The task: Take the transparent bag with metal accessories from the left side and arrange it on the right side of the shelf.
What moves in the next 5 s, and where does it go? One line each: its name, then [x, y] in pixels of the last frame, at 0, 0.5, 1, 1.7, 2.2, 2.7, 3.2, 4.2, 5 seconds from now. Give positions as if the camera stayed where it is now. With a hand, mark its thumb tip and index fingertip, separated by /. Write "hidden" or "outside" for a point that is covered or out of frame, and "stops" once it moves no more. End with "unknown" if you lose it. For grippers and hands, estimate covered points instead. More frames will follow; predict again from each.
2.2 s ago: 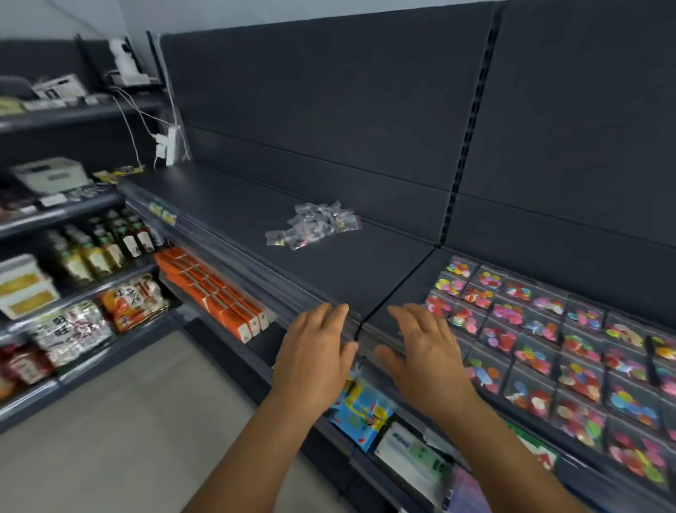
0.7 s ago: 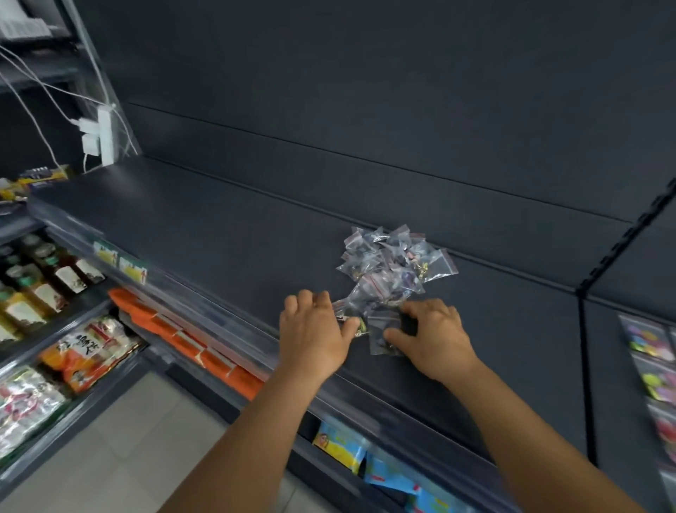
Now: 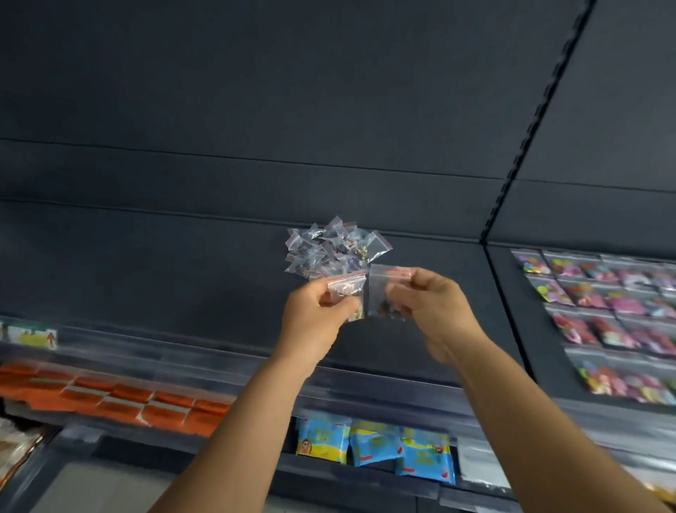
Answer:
small clear bag of metal accessories: [349, 295] [601, 325] outside outside outside outside outside hidden hidden
small clear bag of metal accessories: [387, 293] [627, 319] outside outside outside outside outside outside outside
left hand: [357, 300]/[357, 294] [560, 301]/[577, 310] outside outside outside outside outside outside outside
right hand: [385, 289]/[381, 281] [611, 300]/[595, 306] outside outside outside outside outside outside outside

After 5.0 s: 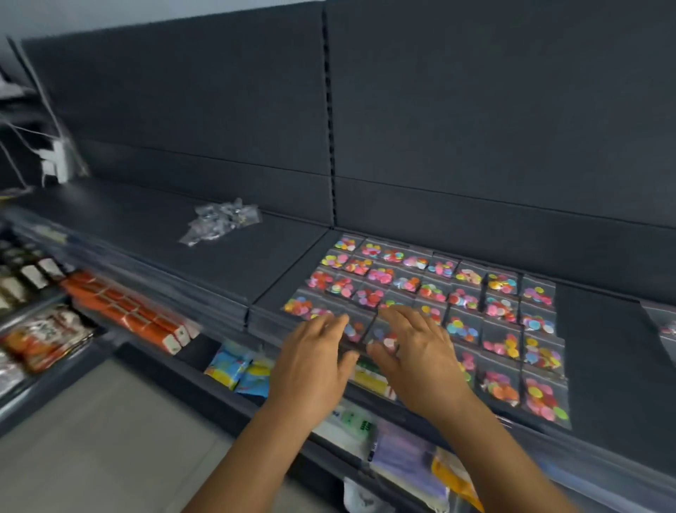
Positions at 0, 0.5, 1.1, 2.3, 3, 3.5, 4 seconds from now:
small clear bag of metal accessories: hidden hidden hidden [163, 222] [167, 204] [241, 220] [374, 286]
small clear bag of metal accessories: hidden hidden hidden [173, 214] [153, 193] [227, 220] [377, 296]
left hand: [358, 340]/[346, 297] [211, 310]/[201, 278] [181, 245]/[178, 227] [177, 239]/[177, 236] [198, 214]/[202, 218] [276, 234]/[278, 237] [416, 289]/[411, 301]
right hand: [368, 338]/[379, 300] [223, 312]/[237, 279] [192, 246]/[202, 229] [202, 238]/[214, 230] [204, 210]/[199, 212] [279, 235]/[275, 232] [418, 309]/[415, 312]

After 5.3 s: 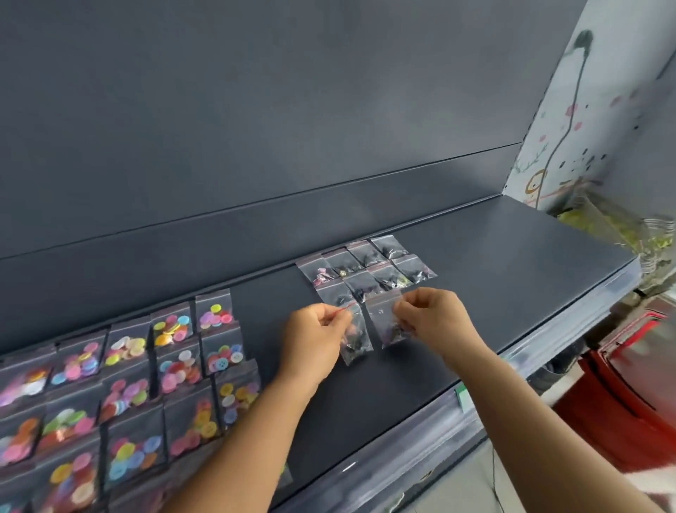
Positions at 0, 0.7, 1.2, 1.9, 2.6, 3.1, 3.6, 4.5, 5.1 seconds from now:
left hand: [347, 312]/[352, 320] [362, 326]/[355, 308] [371, 327]/[360, 316] [369, 328]/[348, 301] outside unknown
right hand: [398, 307]/[402, 321] [385, 334]/[382, 331] [389, 326]/[386, 325] [381, 328]/[366, 310] outside/[74, 453] unknown

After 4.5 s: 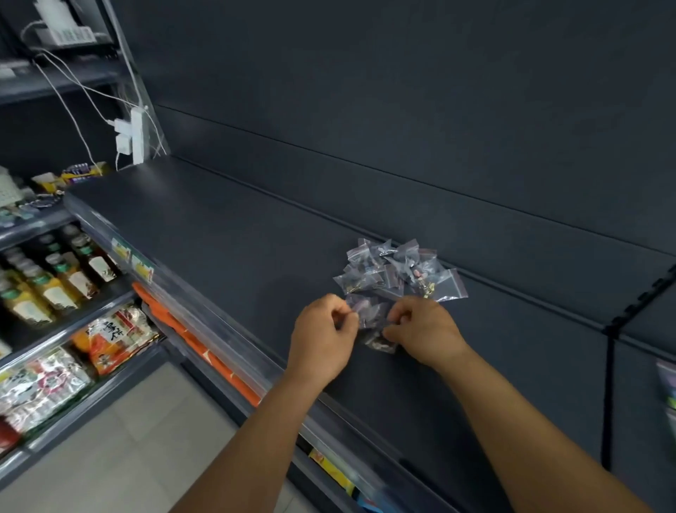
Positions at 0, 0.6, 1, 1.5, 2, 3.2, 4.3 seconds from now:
small clear bag of metal accessories: [362, 311] [348, 327] [422, 371] outside hidden hidden hidden
small clear bag of metal accessories: [381, 336] [377, 328] [443, 400] outside hidden hidden hidden
left hand: [354, 310]/[352, 317] [339, 303]/[340, 310] [424, 333]/[421, 345] outside unknown
right hand: [389, 330]/[390, 324] [388, 319]/[391, 322] [445, 346]/[445, 353] outside unknown

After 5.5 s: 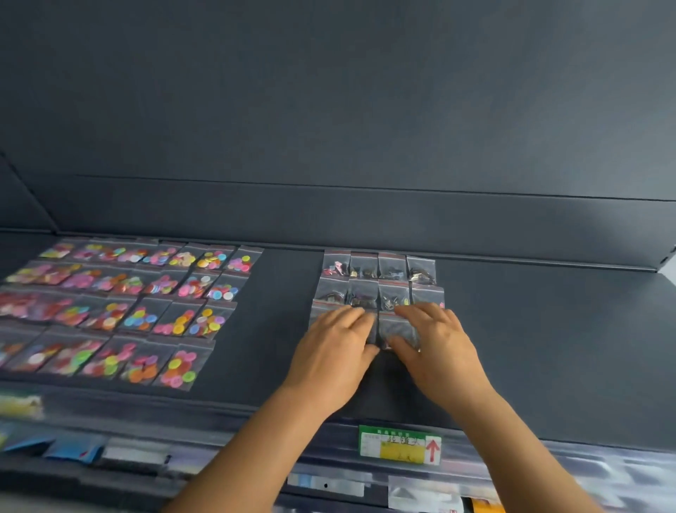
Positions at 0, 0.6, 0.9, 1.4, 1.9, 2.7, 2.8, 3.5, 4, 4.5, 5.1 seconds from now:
small clear bag of metal accessories: hidden hidden hidden hidden outside outside outside outside outside outside [98, 375]
small clear bag of gold metal accessories: hidden hidden hidden hidden outside outside outside outside outside outside [147, 379]
left hand: [381, 333]/[378, 293] [113, 357]/[102, 304] outside outside outside outside outside outside outside outside [137, 339]/[141, 347]
right hand: [392, 333]/[394, 303] [123, 359]/[143, 302] outside outside outside outside outside outside outside outside [164, 374]/[150, 391]

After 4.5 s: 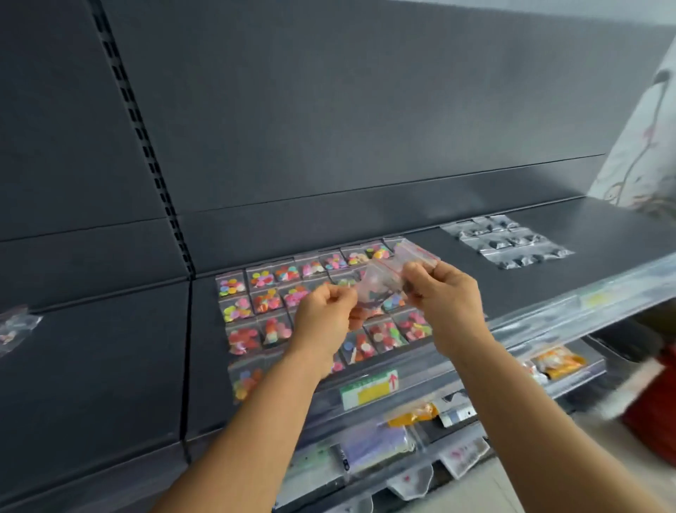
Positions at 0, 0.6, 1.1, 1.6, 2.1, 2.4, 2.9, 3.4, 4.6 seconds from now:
small clear bag of metal accessories: [375, 286] [541, 274] [572, 227] [549, 215] [562, 212] [551, 203] [544, 204] [546, 238] [540, 272]
small clear bag of gold metal accessories: [413, 262] [557, 271] [589, 222] [559, 208] [568, 207] [555, 200] [553, 197] [568, 227] [566, 268]
left hand: [350, 292]/[358, 298] [506, 266]/[509, 270] [560, 222]/[559, 231] [554, 235]/[549, 225] [550, 208]/[550, 210] [530, 205]/[535, 208] [524, 205]/[529, 206] [520, 237]/[528, 236] [541, 277]/[529, 265]
right hand: [404, 266]/[403, 279] [569, 260]/[545, 284] [586, 224]/[577, 233] [552, 208]/[550, 215] [550, 205]/[550, 216] [543, 226]/[538, 222] [541, 221]/[536, 217] [550, 222]/[553, 232] [545, 280]/[534, 276]

